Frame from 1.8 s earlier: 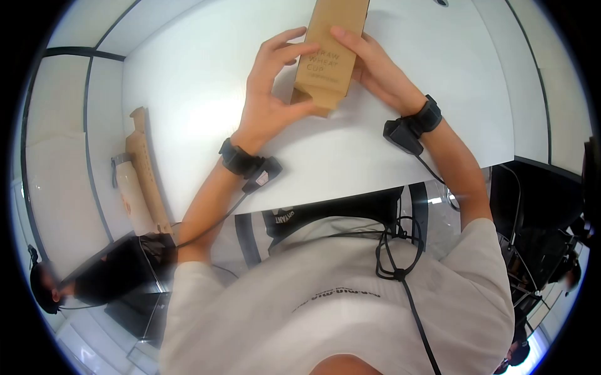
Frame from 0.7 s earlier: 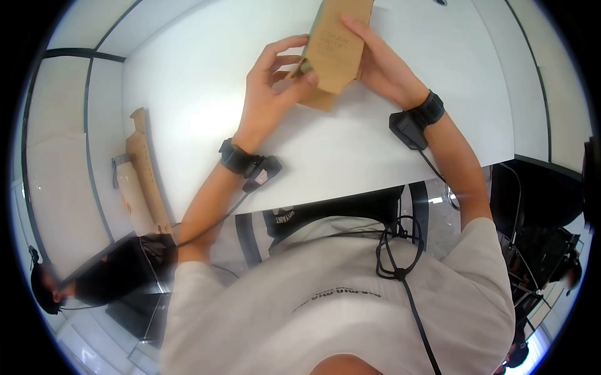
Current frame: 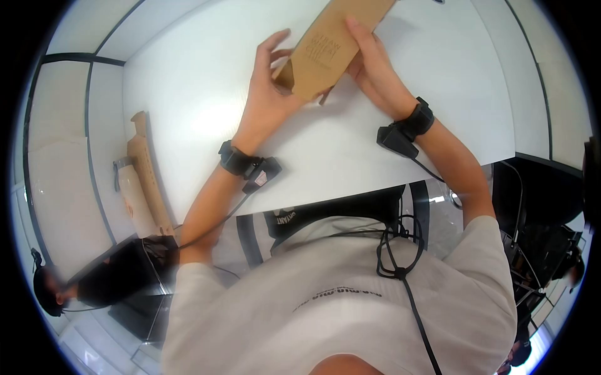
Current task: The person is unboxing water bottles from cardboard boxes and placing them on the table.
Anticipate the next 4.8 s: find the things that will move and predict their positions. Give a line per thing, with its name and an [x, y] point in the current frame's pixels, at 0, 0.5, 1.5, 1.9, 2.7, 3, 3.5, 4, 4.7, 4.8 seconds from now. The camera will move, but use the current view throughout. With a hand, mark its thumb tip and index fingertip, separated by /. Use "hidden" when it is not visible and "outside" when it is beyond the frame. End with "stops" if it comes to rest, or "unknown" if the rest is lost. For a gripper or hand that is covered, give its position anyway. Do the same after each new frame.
brown cardboard bottle box: [340, 34] [369, 27] [359, 17] [350, 26] [348, 27] [349, 34] [372, 29] [418, 14] [330, 55] [324, 62]
light green water bottle: hidden hidden hidden [291, 71] [301, 68] [312, 78] [319, 65] [327, 68] [297, 39] [301, 44]
left hand: [322, 88]/[288, 30] [283, 48]/[297, 64] [278, 51]/[276, 31] [309, 70]/[284, 36] [309, 68]/[287, 52] [314, 76]/[295, 40] [289, 69]/[299, 49] [300, 84]/[306, 59] [305, 67]/[278, 39] [305, 77]/[275, 46]
right hand: [354, 16]/[331, 16] [371, 27]/[370, 16] [337, 45]/[380, 9] [367, 20]/[379, 11] [374, 13]/[377, 13] [371, 7]/[372, 5] [396, 4]/[377, 1] outside [328, 41]/[328, 17] [331, 46]/[327, 21]

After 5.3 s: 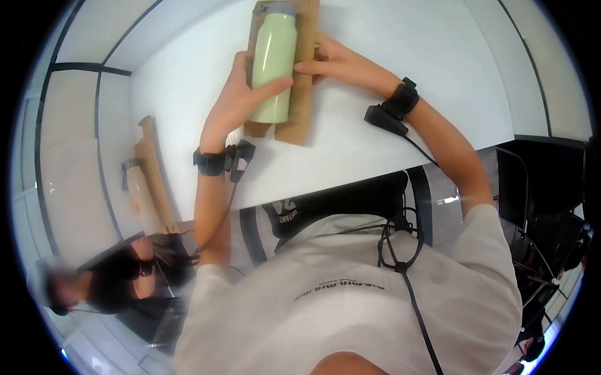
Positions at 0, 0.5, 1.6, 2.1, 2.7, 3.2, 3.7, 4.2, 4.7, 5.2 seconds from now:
brown cardboard bottle box: [300, 73] [228, 121] [224, 110] [220, 108] [217, 109] [191, 127] [162, 142] [153, 150] stops
light green water bottle: [274, 64] [208, 128] [202, 110] [196, 108] [193, 108] [171, 130] [146, 150] [139, 156] stops
left hand: [292, 80]/[260, 55] [223, 137]/[193, 117] [235, 133]/[217, 97] [229, 129]/[208, 98] [229, 124]/[205, 98] [199, 146]/[181, 124] [167, 163]/[153, 145] [160, 166]/[147, 156] stops
right hand: [298, 63]/[295, 34] [298, 60]/[292, 36] [297, 64]/[291, 51] stops

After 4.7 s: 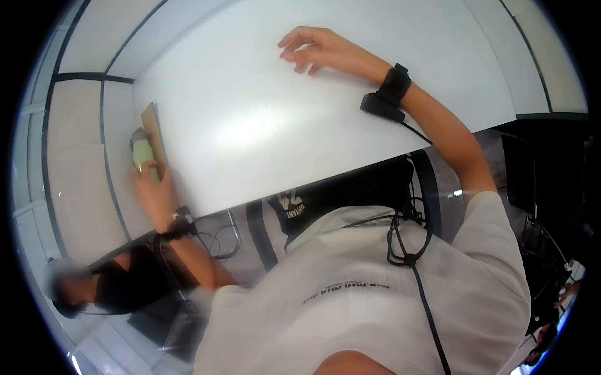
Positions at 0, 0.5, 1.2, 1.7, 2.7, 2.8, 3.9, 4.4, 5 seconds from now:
light green water bottle: [145, 159] [143, 161] [142, 164] [143, 165] [142, 172] stops
left hand: [166, 166]/[155, 160] [165, 166]/[154, 161] [163, 169]/[154, 161] [162, 168]/[151, 156] [148, 173]/[147, 169] [121, 230]/[132, 223] [128, 233]/[122, 237] [131, 238]/[125, 246] [137, 259]/[125, 271]

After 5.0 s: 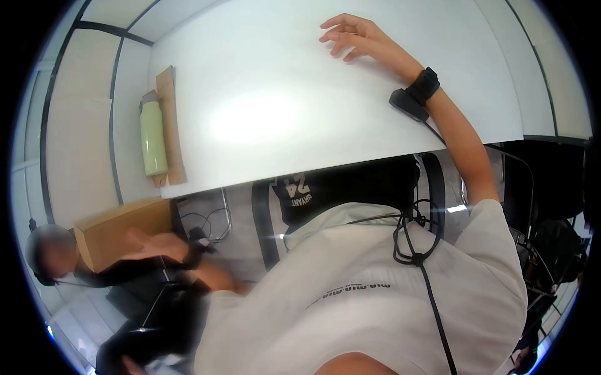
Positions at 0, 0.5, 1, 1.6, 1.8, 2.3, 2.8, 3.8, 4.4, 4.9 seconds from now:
brown cardboard box with green panel: [122, 234] [279, 39] [299, 20] [309, 18] [311, 21] [304, 26] [309, 24] [313, 29] [314, 29] [313, 34]
left hand: [128, 227]/[112, 240] [279, 27]/[269, 18] [226, 2]/outside [266, 21]/[266, 9] [267, 30]/[266, 8] [259, 43]/[263, 13] [265, 26]/[262, 19] [272, 47]/[255, 22] [273, 49]/[260, 24] [274, 60]/[260, 30]
right hand: [332, 36]/[324, 28] [333, 39]/[310, 31] [328, 54]/[328, 16] [343, 40]/outside [337, 39]/[344, 4] [331, 46]/[339, 14] [339, 36]/[348, 2] [343, 42]/[347, 11] stops

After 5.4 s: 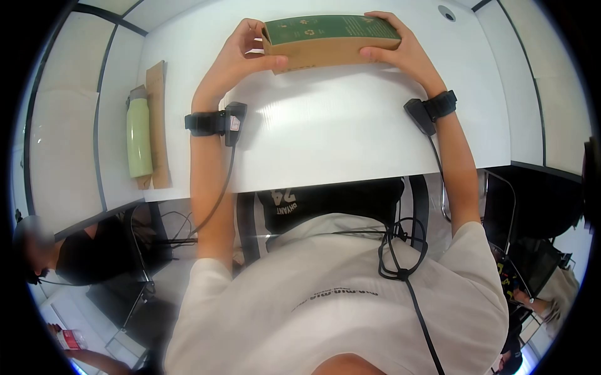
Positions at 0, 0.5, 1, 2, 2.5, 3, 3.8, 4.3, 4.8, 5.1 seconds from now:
brown cardboard box with green panel: [330, 40] [330, 41] [331, 42] [326, 34] [328, 34] [320, 35] [315, 44] [312, 46] [308, 49] [305, 50]
left hand: [286, 61]/[270, 34] [285, 61]/[269, 34] [285, 65]/[270, 37] [274, 45]/[264, 31] [272, 47]/[260, 36] [271, 54]/[255, 30] [274, 62]/[255, 39] [273, 63]/[256, 34] [266, 61]/[252, 36] [261, 62]/[248, 37]
right hand: [361, 52]/[366, 15] [361, 51]/[366, 14] [362, 52]/[367, 14] [359, 50]/[367, 17] [361, 50]/[373, 15] [372, 49]/[377, 20] [364, 59]/[371, 26] [363, 58]/[367, 26] [372, 57]/[366, 30] [373, 59]/[362, 31]

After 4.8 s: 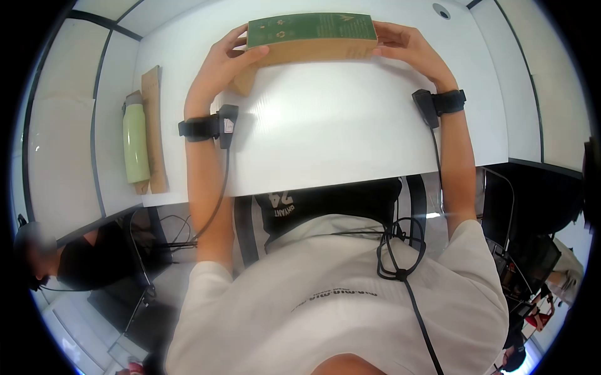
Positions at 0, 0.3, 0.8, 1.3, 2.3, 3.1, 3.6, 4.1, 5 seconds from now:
brown cardboard box with green panel: [311, 38] [307, 40] [301, 46] [298, 50] [305, 37] [308, 34] stops
left hand: [267, 48]/[251, 25] [263, 49]/[248, 26] [254, 53]/[241, 28] [250, 54]/[241, 31] [263, 48]/[238, 33] [269, 44]/[246, 26] stops
right hand: [376, 49]/[369, 23] [377, 51]/[365, 24] [371, 57]/[363, 31] [367, 62]/[365, 40] [368, 44]/[370, 28] [364, 45]/[369, 32] [364, 54]/[371, 42] [367, 39]/[374, 40] [381, 30]/[371, 18]

